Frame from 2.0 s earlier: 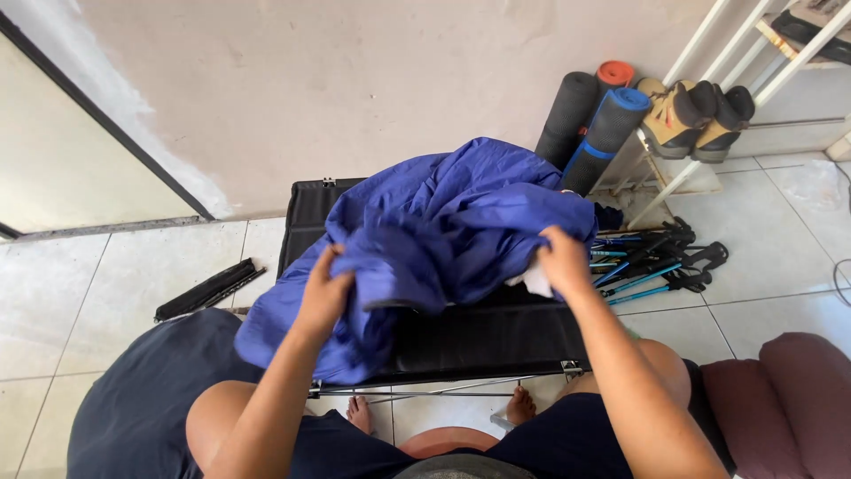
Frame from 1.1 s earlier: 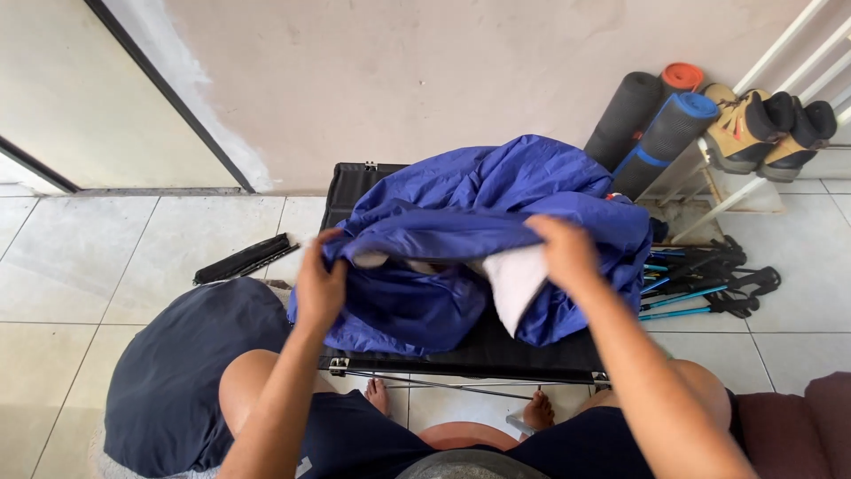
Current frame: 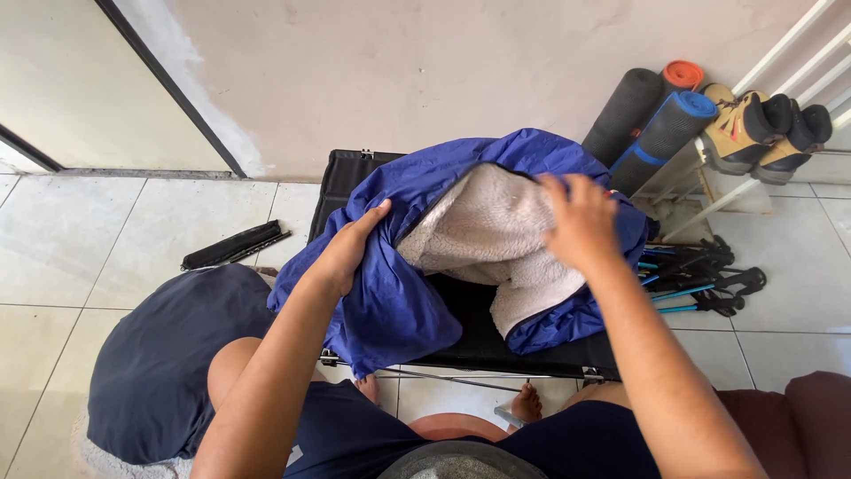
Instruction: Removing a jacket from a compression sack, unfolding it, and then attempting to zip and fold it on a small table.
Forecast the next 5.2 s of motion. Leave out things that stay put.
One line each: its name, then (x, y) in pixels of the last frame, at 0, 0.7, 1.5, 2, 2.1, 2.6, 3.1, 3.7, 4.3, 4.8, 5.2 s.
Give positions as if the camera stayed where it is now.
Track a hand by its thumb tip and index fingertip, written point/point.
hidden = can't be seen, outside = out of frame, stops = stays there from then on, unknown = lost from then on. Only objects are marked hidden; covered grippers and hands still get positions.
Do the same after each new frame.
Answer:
blue fleece-lined jacket: (472, 233) (469, 237) (492, 237) (492, 233) (493, 230) (500, 231) (508, 228) (491, 228) (488, 233) (491, 237) (493, 239)
left hand: (393, 203)/(388, 218) (445, 315)/(411, 261) (366, 256)/(359, 247) (356, 274)/(358, 263) (350, 265)/(346, 238) (414, 335)/(398, 295) (401, 246)/(405, 236) (385, 288)/(347, 232) (325, 271)/(332, 241) (343, 274)/(327, 274) (334, 287)/(321, 275)
right hand: (551, 238)/(546, 177) (498, 221)/(497, 209) (519, 231)/(521, 217) (493, 290)/(483, 267) (503, 260)/(498, 240) (564, 177)/(560, 182) (510, 230)/(520, 211) (489, 294)/(475, 236) (577, 229)/(582, 202) (436, 313)/(430, 303) (433, 277)/(435, 279)

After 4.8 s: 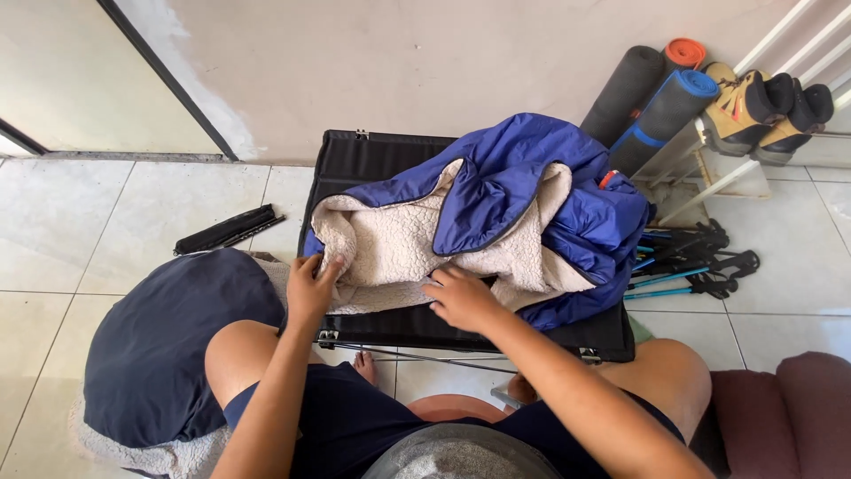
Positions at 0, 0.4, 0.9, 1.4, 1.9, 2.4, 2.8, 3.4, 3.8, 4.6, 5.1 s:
left hand: (342, 262)/(326, 262) (333, 275)/(319, 263) (305, 288)/(294, 267) (331, 286)/(331, 268) (330, 286)/(329, 283) (379, 299)/(374, 295) (378, 302)/(371, 287) (368, 300)/(371, 290) (327, 284)/(333, 276) (347, 307)/(348, 273) (346, 295)/(352, 279)
right hand: (437, 300)/(430, 290) (433, 265)/(435, 266) (546, 307)/(553, 310) (474, 317)/(474, 273) (560, 288)/(562, 306) (421, 323)/(420, 288) (379, 310)/(381, 293) (389, 294)/(391, 305) (381, 289)/(377, 300) (402, 292)/(401, 302) (495, 259)/(495, 223)

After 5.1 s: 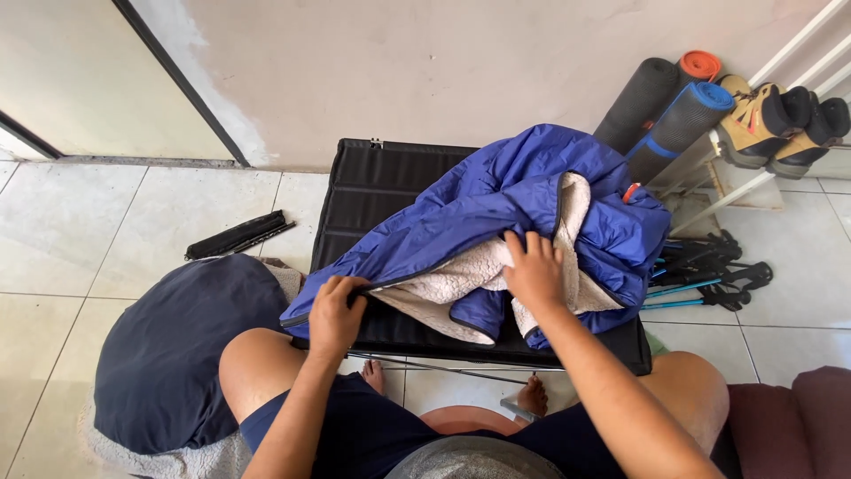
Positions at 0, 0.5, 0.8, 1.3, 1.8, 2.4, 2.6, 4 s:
left hand: (361, 301)/(366, 286) (343, 291)/(342, 278) (350, 293)/(347, 282) (335, 296)/(333, 282) (375, 322)/(382, 303) (394, 314)/(387, 304) (386, 305)/(385, 296) (396, 322)/(386, 312)
right hand: (508, 268)/(509, 232) (494, 276)/(505, 281) (414, 324)/(408, 299) (511, 294)/(516, 287) (533, 329)/(554, 310) (514, 273)/(527, 280) (497, 327)/(501, 326) (398, 307)/(397, 307)

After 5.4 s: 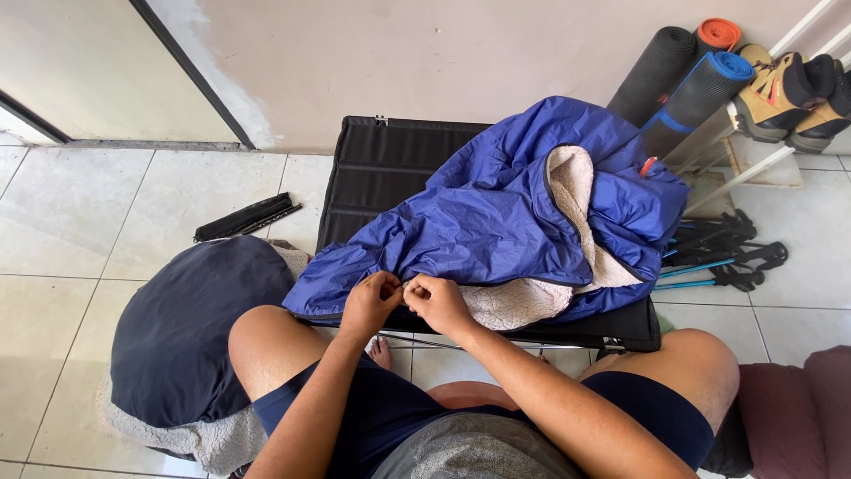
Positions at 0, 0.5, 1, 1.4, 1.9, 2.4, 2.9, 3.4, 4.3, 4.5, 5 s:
left hand: (401, 295)/(395, 290) (390, 296)/(390, 277) (388, 290)/(388, 279) (388, 285)/(388, 277) (388, 288)/(392, 277) (398, 284)/(403, 274) (391, 290)/(397, 273) (383, 263)/(386, 252) (353, 245)/(357, 232) (390, 272)/(400, 250) (443, 359)/(428, 347)
right hand: (405, 297)/(408, 300) (399, 303)/(404, 305) (405, 290)/(406, 285) (410, 288)/(400, 286) (403, 290)/(399, 283) (397, 282)/(402, 287) (402, 280)/(416, 286) (420, 256)/(422, 266) (542, 249)/(543, 255) (535, 247)/(534, 253) (519, 244)/(520, 249)

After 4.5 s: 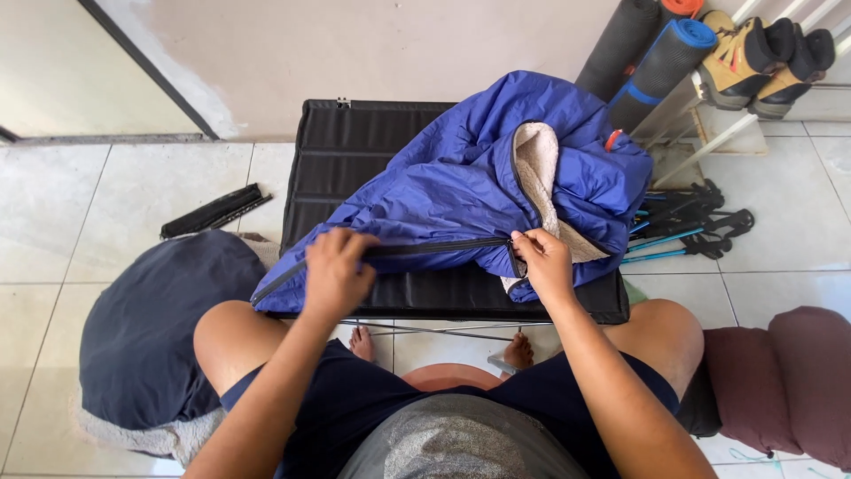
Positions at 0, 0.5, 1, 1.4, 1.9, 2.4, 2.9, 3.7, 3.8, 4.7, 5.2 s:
left hand: (367, 271)/(375, 248) (432, 354)/(417, 342) (440, 352)/(422, 328) (438, 342)/(427, 333) (440, 340)/(427, 336) (438, 341)/(428, 341) (443, 341)/(431, 342) (436, 332)/(429, 333) (442, 337)/(431, 335) (458, 346)/(432, 333) (455, 356)/(430, 350)
right hand: (514, 237)/(514, 242) (499, 234)/(501, 238) (496, 234)/(498, 239) (496, 233)/(498, 238) (496, 233)/(498, 238) (495, 232)/(498, 238) (495, 232)/(498, 238) (495, 232)/(498, 238) (495, 232)/(498, 238) (495, 234)/(498, 239) (500, 245)/(503, 249)

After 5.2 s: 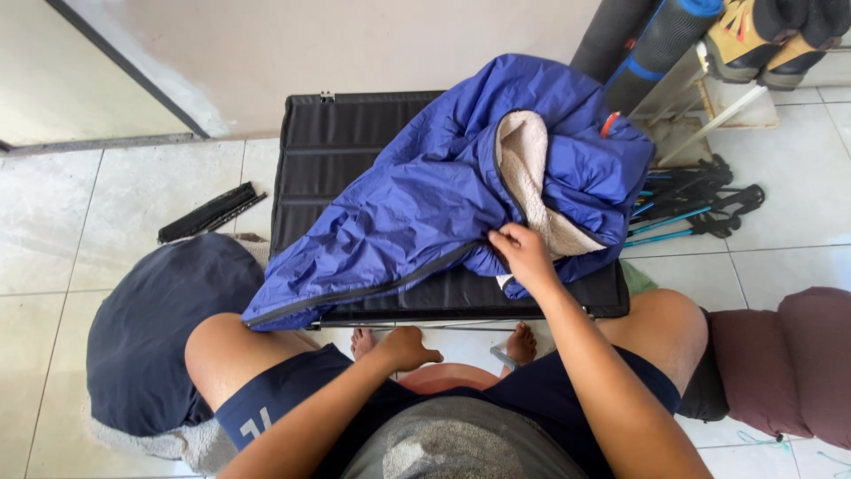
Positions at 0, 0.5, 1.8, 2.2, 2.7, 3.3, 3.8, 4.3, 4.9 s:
blue fleece-lined jacket: (479, 194) (470, 197) (473, 197) (466, 190) (447, 138) (451, 191) (444, 174) (449, 174) (450, 180)
left hand: (446, 352)/(422, 345) (432, 256)/(427, 242) (358, 247)/(353, 236) (315, 234)/(316, 215) (199, 146)/(194, 130) (333, 243)/(320, 213) (346, 232)/(338, 208) (397, 212)/(402, 193) (298, 261)/(304, 222)
right hand: (489, 239)/(493, 242) (453, 251)/(457, 262) (402, 241)/(403, 236) (508, 225)/(503, 178) (642, 94)/(648, 57) (565, 196)/(567, 171) (554, 163)/(562, 103) (529, 188)/(551, 134) (429, 230)/(447, 189)

